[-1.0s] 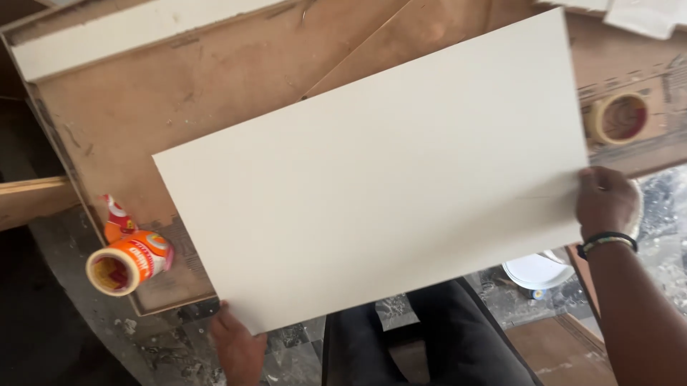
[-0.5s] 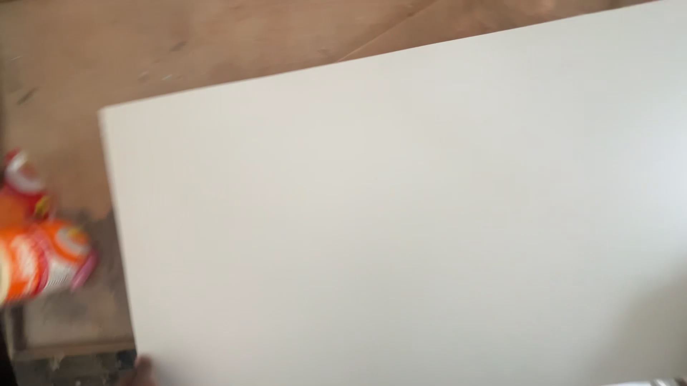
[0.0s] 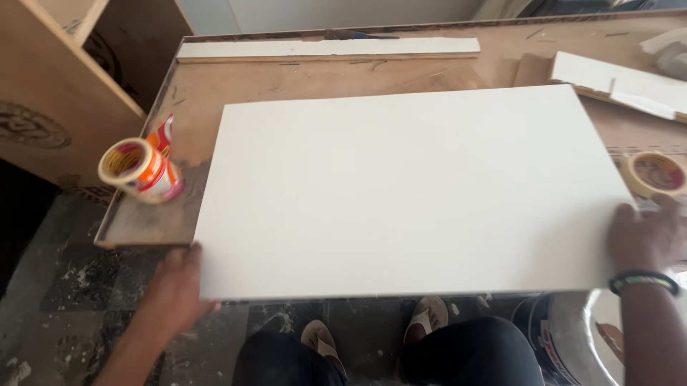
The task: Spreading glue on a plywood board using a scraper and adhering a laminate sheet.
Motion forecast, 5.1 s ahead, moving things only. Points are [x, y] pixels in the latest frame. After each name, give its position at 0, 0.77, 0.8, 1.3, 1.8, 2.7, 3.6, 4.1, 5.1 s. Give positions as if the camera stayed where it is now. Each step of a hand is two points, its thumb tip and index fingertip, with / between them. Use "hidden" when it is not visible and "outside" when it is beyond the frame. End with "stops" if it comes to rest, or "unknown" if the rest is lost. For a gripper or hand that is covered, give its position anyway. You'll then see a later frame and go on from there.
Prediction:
left hand: [219, 304]/[196, 242] [431, 274]/[393, 203] [422, 254]/[384, 189] [406, 141]/[374, 109] [405, 104]/[374, 80] [352, 226]/[310, 186] [343, 139]/[307, 108] [291, 108]/[250, 89] [283, 255]/[247, 221]
right hand: [619, 213]/[648, 202] [447, 228]/[465, 186] [461, 220]/[479, 179] [431, 139]/[441, 110] [421, 116]/[433, 87] [476, 227]/[482, 195] [501, 125]/[525, 95] [497, 104]/[513, 80] [502, 256]/[512, 216]

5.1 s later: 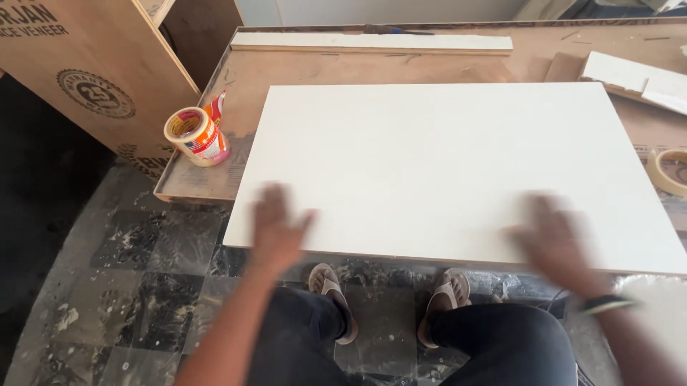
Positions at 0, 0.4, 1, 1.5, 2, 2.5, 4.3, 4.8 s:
white laminate-covered plywood board: [442, 163] [442, 163] [442, 163] [442, 163] [442, 163] [442, 163] [429, 179] [433, 172]
left hand: [320, 219]/[293, 190] [362, 211]/[338, 179] [390, 130]/[371, 106] [412, 118]/[386, 96] [455, 261]/[441, 207] [301, 186]/[267, 161] unknown
right hand: [510, 240]/[521, 207] [431, 234]/[446, 199] [447, 137]/[470, 111] [448, 152]/[465, 127] [559, 225]/[595, 201] [389, 192]/[408, 160] [673, 265]/[685, 249] [645, 251]/[678, 235]

